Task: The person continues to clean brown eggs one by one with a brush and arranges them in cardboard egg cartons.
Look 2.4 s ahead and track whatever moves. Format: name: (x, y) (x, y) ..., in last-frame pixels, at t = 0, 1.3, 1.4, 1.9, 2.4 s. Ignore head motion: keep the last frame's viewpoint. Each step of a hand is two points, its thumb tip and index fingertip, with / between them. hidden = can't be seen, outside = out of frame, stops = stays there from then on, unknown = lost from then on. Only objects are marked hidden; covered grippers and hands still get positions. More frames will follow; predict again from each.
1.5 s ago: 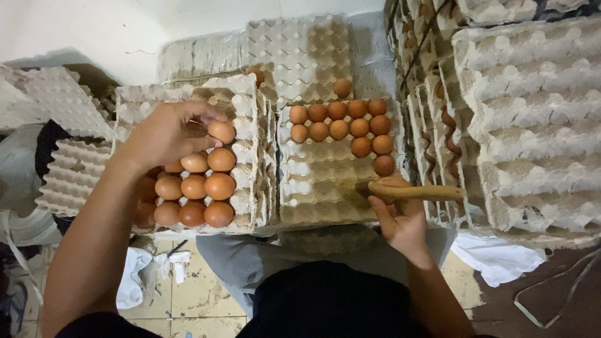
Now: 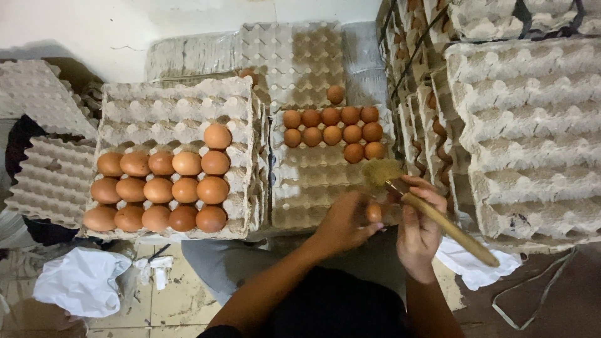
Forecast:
wooden-handled brush: (424, 208) (363, 208) (370, 199) (360, 218) (381, 192)
brown egg: (374, 212) (322, 192) (319, 190) (314, 185) (318, 189)
left hand: (379, 222)/(370, 200) (309, 187)/(322, 178) (313, 189)/(323, 177) (308, 188)/(313, 174) (308, 187)/(323, 172)
right hand: (410, 202)/(416, 193) (328, 232)/(336, 193) (336, 209)/(350, 174) (321, 229)/(334, 190) (335, 203)/(353, 170)

